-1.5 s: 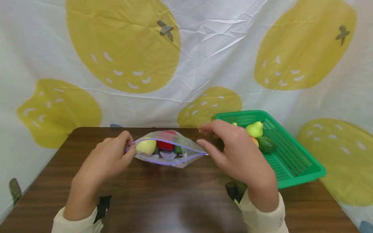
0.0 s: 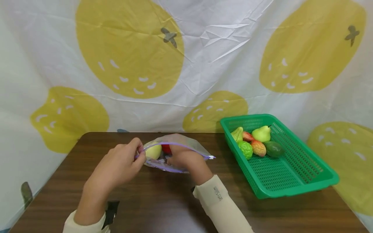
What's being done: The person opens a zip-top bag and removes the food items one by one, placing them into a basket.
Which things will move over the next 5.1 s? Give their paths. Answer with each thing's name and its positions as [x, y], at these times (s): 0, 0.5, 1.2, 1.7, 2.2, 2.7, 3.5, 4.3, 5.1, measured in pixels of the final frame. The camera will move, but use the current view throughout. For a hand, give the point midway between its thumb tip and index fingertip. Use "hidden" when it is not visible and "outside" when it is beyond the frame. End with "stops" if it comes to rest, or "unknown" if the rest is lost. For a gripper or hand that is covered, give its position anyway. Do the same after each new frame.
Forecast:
clear zip-top bag with purple seal: [174, 152] [172, 152] [172, 152] [173, 152] [172, 150] [173, 146] [169, 144] [159, 144] [168, 150]
red bell pepper: [167, 148] [167, 148] [163, 147] [165, 147] [165, 148] [165, 147] [161, 150] hidden [196, 142]
right hand: [165, 154] [163, 151] [164, 143] [164, 141] [165, 147] [167, 147] [162, 150] [170, 155] [197, 143]

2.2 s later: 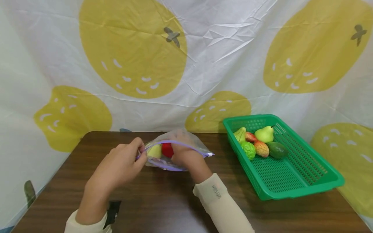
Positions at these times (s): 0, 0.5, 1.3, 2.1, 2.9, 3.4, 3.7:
clear zip-top bag with purple seal: [175, 151] [175, 146] [172, 144] [161, 144] [171, 150] [175, 150] [176, 149]
red bell pepper: [168, 150] [168, 149] [166, 155] hidden [203, 149] [240, 131] [251, 129]
right hand: [167, 147] [170, 147] [165, 150] [172, 156] [200, 144] [235, 129] [245, 128]

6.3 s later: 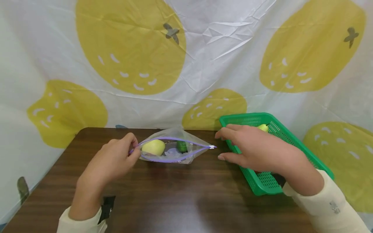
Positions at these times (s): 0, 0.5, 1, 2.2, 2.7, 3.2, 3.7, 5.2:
clear zip-top bag with purple seal: [173, 147] [171, 141] [170, 145] [170, 150] [171, 150] [169, 146] [169, 144] [156, 140]
pale yellow round fruit: [153, 148] [153, 148] [153, 148] [152, 147] [151, 146] [152, 145] [156, 146] [160, 151]
left hand: [138, 146] [139, 147] [141, 148] [145, 150] [142, 149] [137, 146] stops
right hand: [213, 148] [169, 156] [158, 150] [154, 153] [155, 148] [155, 146] [158, 146] [161, 149]

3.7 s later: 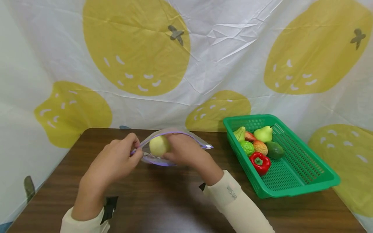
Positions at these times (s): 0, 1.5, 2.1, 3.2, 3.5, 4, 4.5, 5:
clear zip-top bag with purple seal: [173, 144] [160, 141] [155, 146] [172, 147] [173, 147] [171, 146] [166, 142] [164, 142]
pale yellow round fruit: [159, 146] [164, 152] [172, 153] [210, 134] [218, 130] [190, 141] stops
right hand: [162, 146] [164, 149] [172, 152] [208, 135] [216, 131] [221, 127] [210, 131] [196, 134]

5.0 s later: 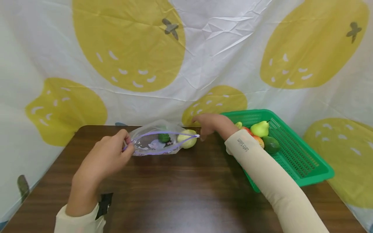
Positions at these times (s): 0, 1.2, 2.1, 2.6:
pale yellow round fruit: [187, 138] [192, 130] [208, 123] [232, 122]
right hand: [192, 130] [190, 129] [204, 123] [226, 123]

